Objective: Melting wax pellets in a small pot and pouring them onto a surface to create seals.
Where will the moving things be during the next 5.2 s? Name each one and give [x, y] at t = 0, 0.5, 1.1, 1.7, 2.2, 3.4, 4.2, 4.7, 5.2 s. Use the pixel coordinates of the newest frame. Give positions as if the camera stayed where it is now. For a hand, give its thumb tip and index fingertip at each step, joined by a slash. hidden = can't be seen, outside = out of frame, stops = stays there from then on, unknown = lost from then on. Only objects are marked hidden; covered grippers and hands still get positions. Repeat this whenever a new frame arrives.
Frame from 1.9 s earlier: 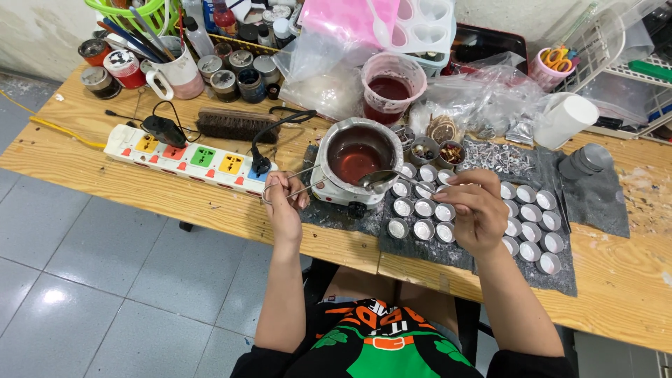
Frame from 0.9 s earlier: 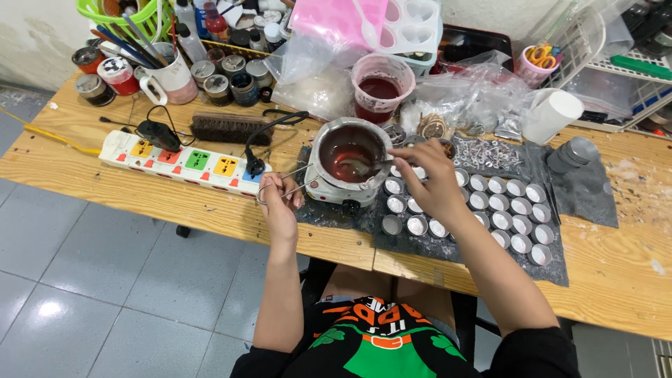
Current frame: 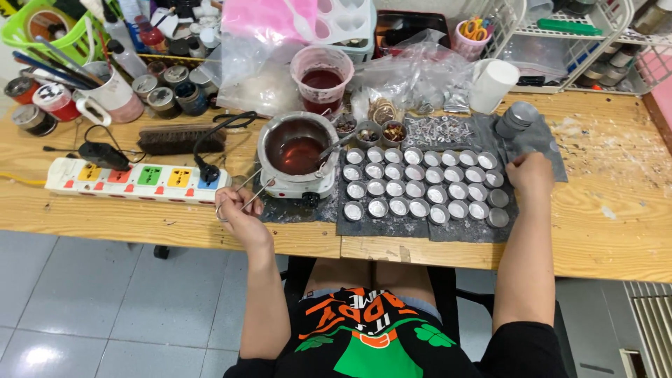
metal spoon: [338, 144] [338, 144] [338, 144] [338, 144] [338, 144] [338, 144] [319, 143] [324, 145] [323, 137]
thin dark metal tweezers: [505, 161] [452, 166] [339, 176] [484, 139] [480, 145] [500, 165] stops
left hand: [222, 194]/[236, 201] [226, 195]/[239, 200] [227, 196]/[239, 200] [224, 195]/[238, 202] [223, 196]/[236, 202] [228, 201]/[238, 205] [293, 230]/[278, 208] [309, 200]/[305, 214] [321, 204]/[303, 212]
right hand: [509, 168]/[516, 165] [500, 149]/[491, 141] [354, 181]/[356, 181] [490, 137]/[497, 140] [475, 146]/[486, 147] [410, 159]/[404, 132] [336, 133]/[329, 130] [338, 135]/[331, 132] [342, 135]/[332, 128]

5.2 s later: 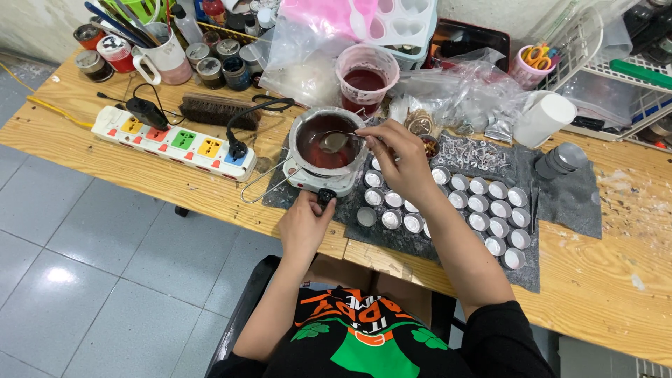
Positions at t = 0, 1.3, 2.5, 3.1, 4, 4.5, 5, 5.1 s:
small steel melting pot with wire handle: [329, 142] [327, 145] [319, 66] [350, 40] [381, 39] [379, 37] [355, 34] [353, 39]
metal spoon: [349, 138] [359, 139] [375, 63] [404, 50] [412, 67] stops
left hand: [334, 203]/[316, 206] [253, 195]/[264, 197] [311, 125]/[317, 135] [338, 97]/[331, 99] [341, 101]/[340, 101] [329, 103]/[331, 96] [331, 93]/[323, 93] [328, 99]/[322, 98]
right hand: [369, 140]/[360, 131] [379, 159]/[369, 147] [406, 69]/[398, 56] [421, 60]/[417, 48] [425, 89]/[421, 73] [424, 84]/[419, 72] [428, 94]/[423, 80] [434, 88]/[428, 76]

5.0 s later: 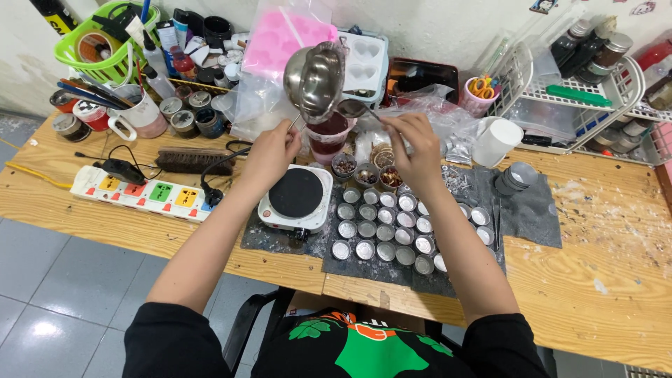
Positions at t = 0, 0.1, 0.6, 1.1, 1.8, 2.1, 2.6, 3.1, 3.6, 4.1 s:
small steel melting pot with wire handle: [315, 81] [314, 85] [328, 83] [302, 77] [293, 169] [293, 183] [295, 179] [297, 175] stops
metal spoon: [371, 113] [371, 111] [354, 127] [361, 122] [369, 107] [356, 117] [358, 121] [359, 129] [425, 155] [528, 219]
left hand: [299, 135]/[292, 135] [297, 140]/[291, 140] [302, 141]/[292, 143] [297, 138]/[290, 139] [281, 221]/[286, 221] [280, 233]/[286, 233] [288, 226]/[289, 224] [291, 230]/[275, 211] [292, 243]/[271, 214] [289, 243]/[271, 216]
right hand: [387, 131]/[380, 119] [392, 125]/[385, 115] [373, 139]/[364, 128] [381, 140]/[370, 128] [402, 126]/[394, 117] [373, 142]/[366, 129] [382, 135]/[375, 127] [383, 149]/[375, 138] [467, 175]/[455, 166] [542, 243]/[543, 233]

